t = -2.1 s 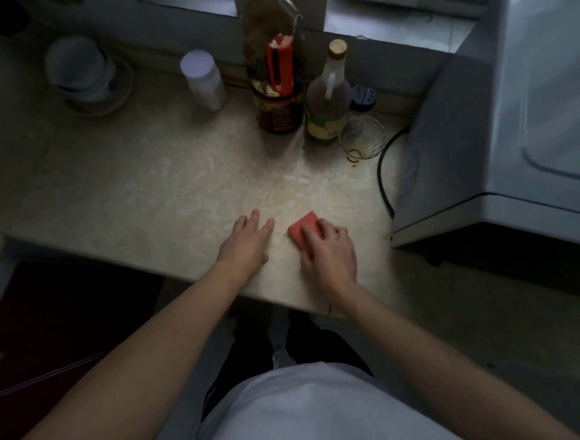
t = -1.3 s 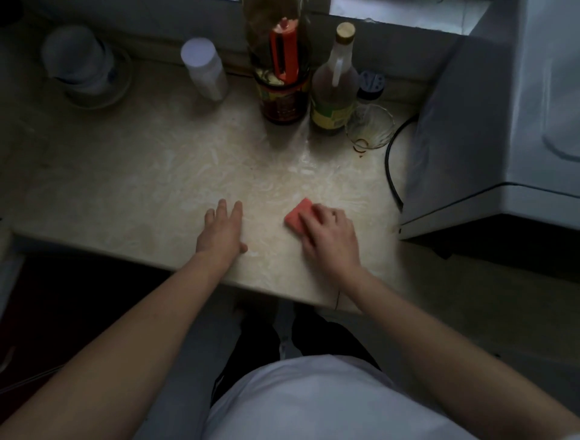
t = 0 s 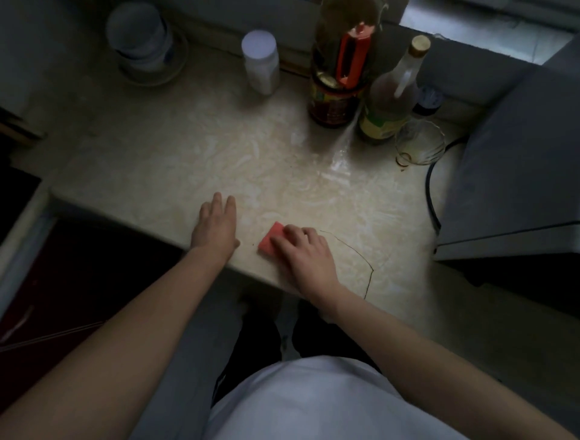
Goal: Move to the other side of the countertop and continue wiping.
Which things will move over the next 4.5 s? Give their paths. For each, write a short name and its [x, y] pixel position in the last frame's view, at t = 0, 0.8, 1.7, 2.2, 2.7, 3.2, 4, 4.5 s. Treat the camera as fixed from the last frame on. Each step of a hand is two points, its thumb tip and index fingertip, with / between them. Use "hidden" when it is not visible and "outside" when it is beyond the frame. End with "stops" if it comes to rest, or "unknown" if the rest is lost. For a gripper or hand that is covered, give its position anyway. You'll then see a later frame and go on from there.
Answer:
red sponge: [275, 240] [315, 176] [304, 160] [234, 189] [216, 191] [273, 120] [175, 179] [219, 104]
left hand: [236, 239]/[227, 193] [234, 237]/[231, 190] [181, 221]/[173, 173] [180, 219]/[176, 171] [162, 214]/[158, 174] [172, 192]/[170, 146] [132, 192]/[125, 160] [128, 191]/[127, 161]
right hand: [280, 257]/[279, 236] [309, 194]/[317, 175] [300, 171]/[312, 154] [228, 207]/[239, 192] [214, 205]/[221, 189] [266, 134]/[277, 122] [184, 193]/[180, 175] [213, 117]/[222, 104]

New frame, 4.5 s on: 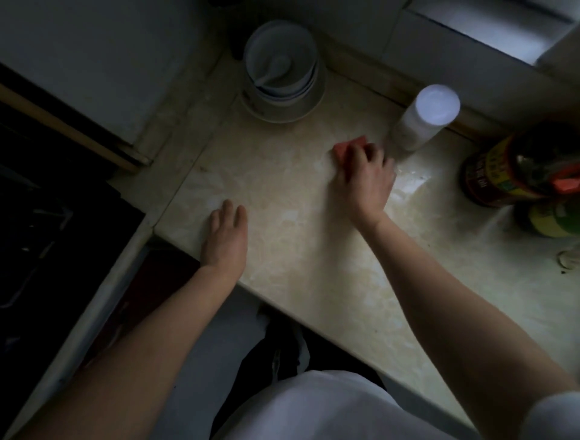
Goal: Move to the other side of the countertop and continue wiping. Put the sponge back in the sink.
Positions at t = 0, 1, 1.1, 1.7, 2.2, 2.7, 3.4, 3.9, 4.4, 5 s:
red sponge: [351, 152] [324, 177] [326, 174] [263, 283] [267, 340] [359, 419] outside outside outside outside
left hand: [236, 239]/[237, 205] [220, 252]/[234, 217] [219, 251]/[234, 216] [263, 266]/[250, 242] [237, 289]/[262, 254] [390, 337]/[419, 316] outside outside outside outside
right hand: [342, 168]/[352, 152] [321, 189]/[330, 172] [320, 184]/[334, 166] [268, 308]/[264, 287] [275, 368]/[271, 332] outside/[365, 399] outside outside outside outside

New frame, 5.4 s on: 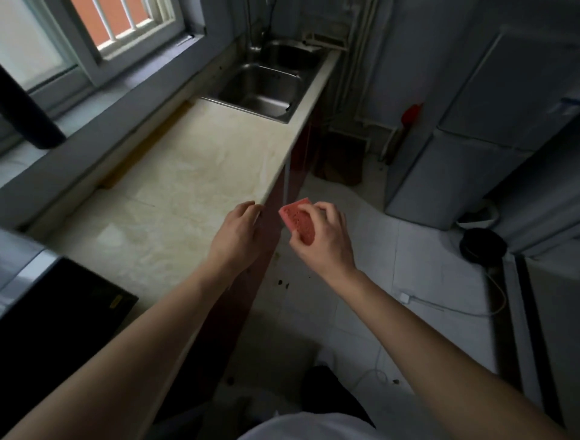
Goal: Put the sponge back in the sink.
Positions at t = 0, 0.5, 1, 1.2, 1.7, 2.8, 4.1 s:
red sponge: [298, 220] [281, 181] [226, 147] [209, 129] [235, 102] [326, 47] [301, 52]
left hand: [257, 230]/[259, 208] [250, 197]/[245, 180] [193, 166]/[181, 149] [173, 150]/[159, 133] [203, 116]/[192, 102] [306, 57]/[302, 44] [294, 53]/[288, 48]
right hand: [295, 232]/[303, 208] [282, 190]/[280, 171] [228, 157]/[223, 136] [212, 138]/[207, 118] [238, 110]/[232, 93] [327, 52]/[326, 41] [302, 56]/[300, 50]

